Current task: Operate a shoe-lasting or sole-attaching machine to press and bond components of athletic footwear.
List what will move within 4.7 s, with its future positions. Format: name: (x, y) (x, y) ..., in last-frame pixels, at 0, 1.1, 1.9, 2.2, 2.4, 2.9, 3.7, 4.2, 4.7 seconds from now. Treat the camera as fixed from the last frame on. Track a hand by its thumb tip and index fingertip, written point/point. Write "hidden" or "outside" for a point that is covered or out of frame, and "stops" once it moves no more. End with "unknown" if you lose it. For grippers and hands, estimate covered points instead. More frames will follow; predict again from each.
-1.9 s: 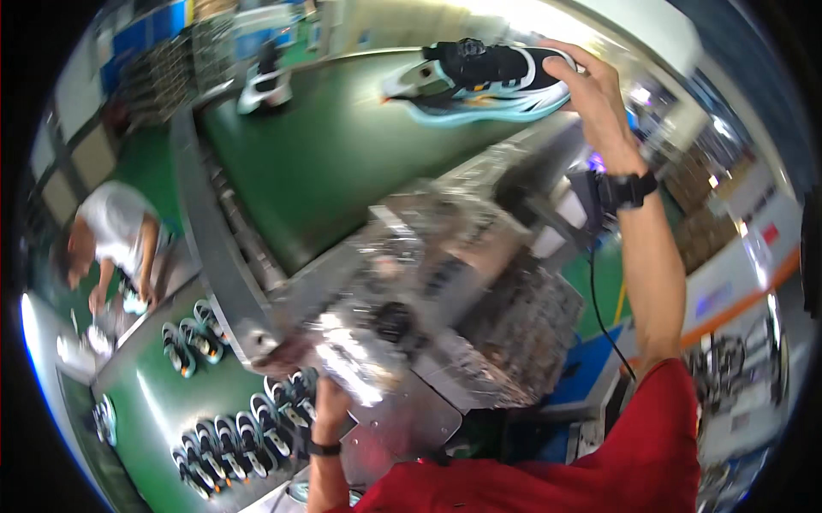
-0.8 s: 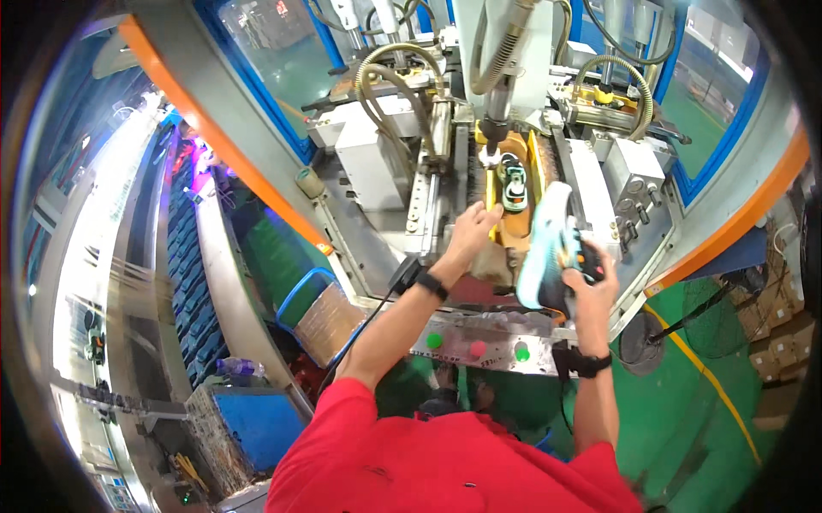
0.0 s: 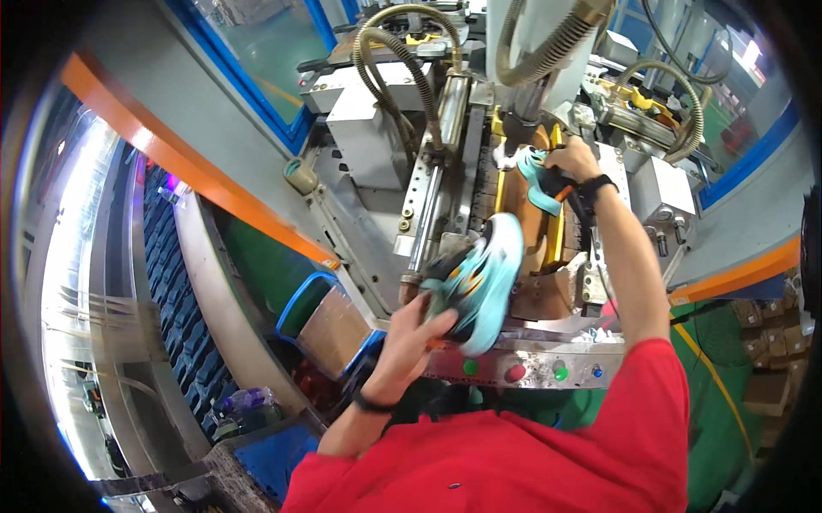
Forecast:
black and turquoise sneaker: (545, 177) (521, 193) hidden hidden hidden hidden hidden hidden hidden
black and turquoise sneaker: (475, 282) outside outside outside outside stops
black and turquoise sneaker: hidden hidden hidden hidden outside hidden (483, 366) (667, 311) (611, 197)
black and turquoise sneaker: hidden hidden hidden hidden hidden hidden (630, 306) (540, 180) (530, 230)
left hand: (453, 311)/(449, 289) (376, 501)/(379, 495) outside outside outside outside (464, 406)/(446, 355) (553, 200)/(518, 183) (521, 243)/(520, 238)
right hand: (550, 158)/(566, 153) (441, 323)/(433, 317) unknown

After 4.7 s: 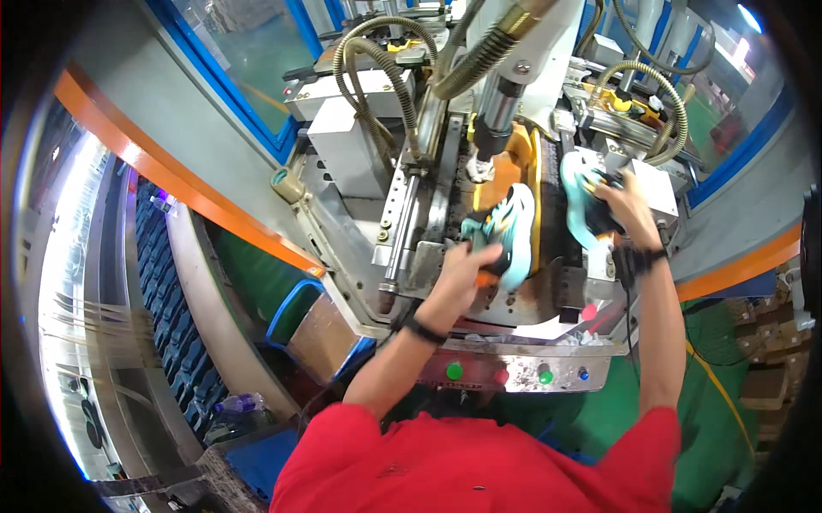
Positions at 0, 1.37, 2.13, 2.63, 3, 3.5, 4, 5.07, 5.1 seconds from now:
black and turquoise sneaker: (590, 199) (483, 238) hidden hidden hidden hidden hidden hidden hidden
black and turquoise sneaker: (502, 236) outside outside outside hidden hidden hidden hidden hidden
black and turquoise sneaker: hidden hidden (131, 487) (134, 496) (202, 453) (392, 344) (627, 313) (512, 185) (511, 185)
black and turquoise sneaker: hidden hidden hidden hidden hidden hidden (568, 215) (345, 371) (335, 379)
left hand: (497, 248)/(496, 243) outside/(372, 511) outside outside outside (374, 447)/(355, 409) (575, 241)/(552, 225) (352, 412)/(346, 389) (340, 421)/(334, 399)
right hand: (599, 188)/(610, 180) (391, 335)/(385, 328) unknown

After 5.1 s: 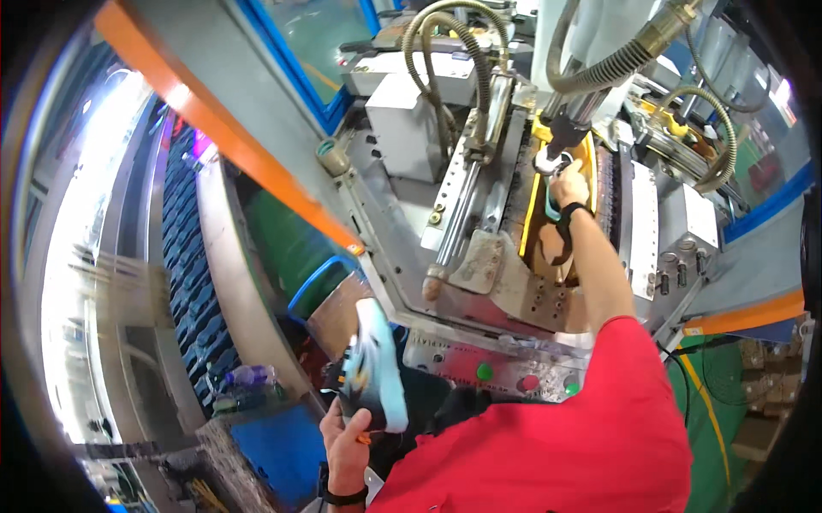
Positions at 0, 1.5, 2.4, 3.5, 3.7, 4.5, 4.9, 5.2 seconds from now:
black and turquoise sneaker: (370, 368) outside outside outside stops
black and turquoise sneaker: outside outside outside (316, 496) hidden hidden hidden hidden
black and turquoise sneaker: hidden hidden outside outside hidden (532, 397) (666, 328) (676, 297)
black and turquoise sneaker: hidden hidden hidden hidden hidden (605, 292) (571, 202) (550, 186)
left hand: (368, 412)/(363, 388) outside outside (322, 494)/(325, 495) (332, 508)/(329, 509) (508, 395)/(507, 367) (564, 220)/(530, 202) (551, 202)/(533, 189)
right hand: (552, 171)/(576, 168) (179, 462)/(173, 461) outside/(146, 510) unknown

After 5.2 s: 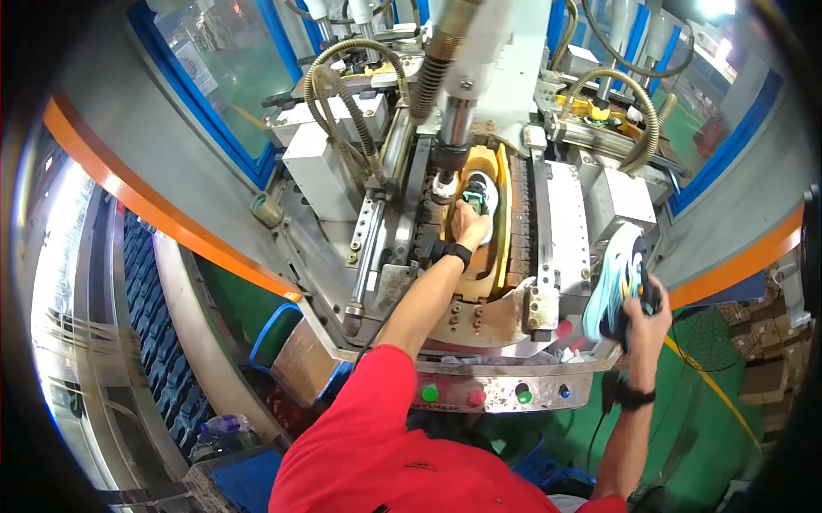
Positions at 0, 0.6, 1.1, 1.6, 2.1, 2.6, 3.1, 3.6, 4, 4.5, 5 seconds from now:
black and turquoise sneaker: hidden hidden hidden hidden hidden hidden hidden hidden (580, 321) (496, 212) (488, 243)
black and turquoise sneaker: (622, 287) (484, 208) (481, 217) hidden hidden hidden hidden hidden hidden hidden hidden
black and turquoise sneaker: (477, 201) (310, 360) (334, 461) outside outside outside outside stops
black and turquoise sneaker: hidden hidden hidden hidden hidden hidden hidden outside (384, 449) (620, 354) (590, 234)
left hand: (483, 217)/(465, 207) (323, 402)/(315, 380) (356, 462)/(357, 451) outside outside outside outside outside (387, 445)/(354, 400) (499, 229)/(472, 219) (490, 251)/(492, 247)
right hand: (633, 301)/(648, 279) (480, 192)/(500, 182) (426, 365)/(424, 359) (372, 351)/(368, 346) unknown

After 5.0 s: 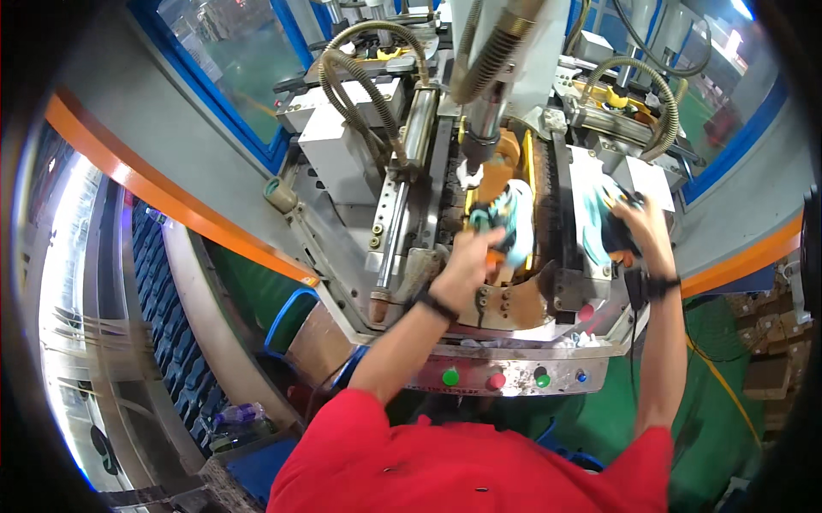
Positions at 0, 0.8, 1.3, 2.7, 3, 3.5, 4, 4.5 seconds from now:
black and turquoise sneaker: (503, 224) (331, 446) outside outside hidden hidden hidden hidden
black and turquoise sneaker: hidden hidden hidden hidden hidden hidden (552, 400) (517, 203)
black and turquoise sneaker: (604, 215) (496, 198) (496, 198) hidden hidden hidden hidden hidden
black and turquoise sneaker: hidden hidden hidden hidden hidden hidden (298, 457) (617, 296)
left hand: (504, 231)/(505, 227) (358, 443)/(358, 432) (386, 500)/(388, 492) outside outside outside (306, 457)/(289, 421) (519, 218)/(487, 203)
right hand: (618, 210)/(629, 199) (462, 323)/(459, 320) (431, 347)/(428, 341) unknown

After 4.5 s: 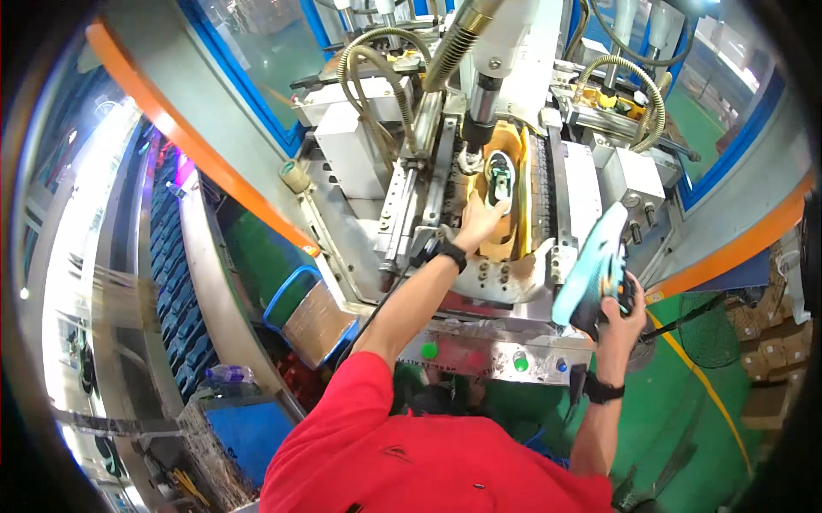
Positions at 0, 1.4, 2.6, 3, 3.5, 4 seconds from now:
black and turquoise sneaker: (500, 178) (327, 367) outside outside outside hidden
black and turquoise sneaker: (596, 272) (488, 179) hidden hidden hidden hidden
left hand: (509, 202)/(482, 190) (322, 397)/(327, 387) outside outside outside outside
right hand: (609, 299)/(623, 274) (415, 325)/(417, 313) (274, 319)/(268, 314) (130, 484)/(120, 483) (141, 504)/(130, 496) unknown

